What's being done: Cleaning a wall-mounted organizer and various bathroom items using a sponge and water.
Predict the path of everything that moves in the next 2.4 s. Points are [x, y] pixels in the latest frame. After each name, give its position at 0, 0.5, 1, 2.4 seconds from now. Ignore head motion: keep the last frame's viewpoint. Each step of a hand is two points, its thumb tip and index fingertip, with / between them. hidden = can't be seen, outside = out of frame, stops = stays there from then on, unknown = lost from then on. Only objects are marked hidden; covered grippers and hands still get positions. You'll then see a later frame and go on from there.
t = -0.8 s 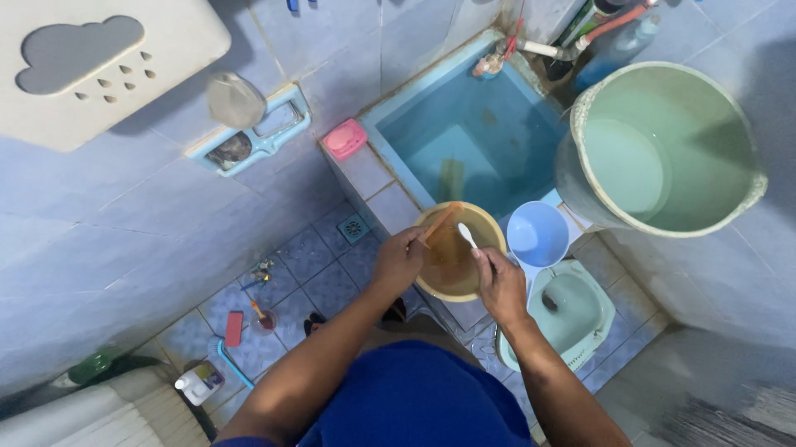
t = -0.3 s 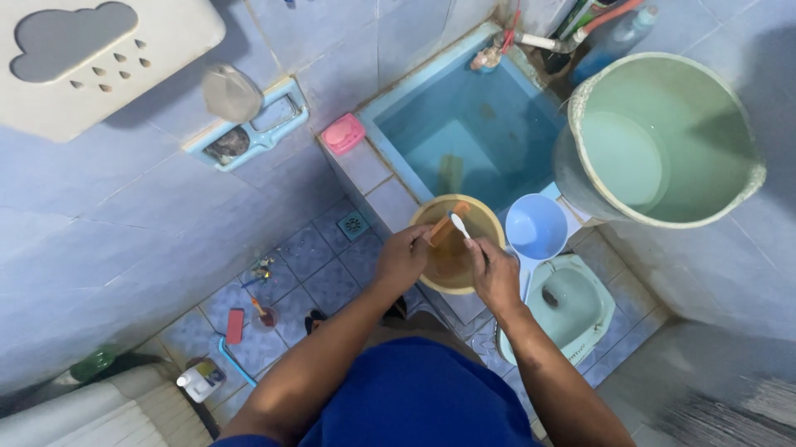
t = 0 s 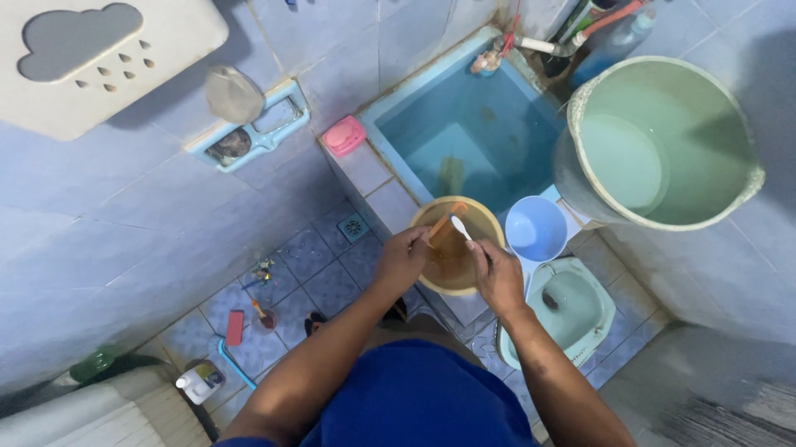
white toothbrush: [466, 235] [454, 244] [442, 253] [468, 229]
left hand: [426, 237]/[432, 229] [422, 247]/[420, 237] [419, 246]/[423, 246] [418, 256]/[417, 250]
right hand: [470, 244]/[472, 244] [431, 255]/[433, 236] [459, 277]/[446, 254] [467, 260]/[471, 236]

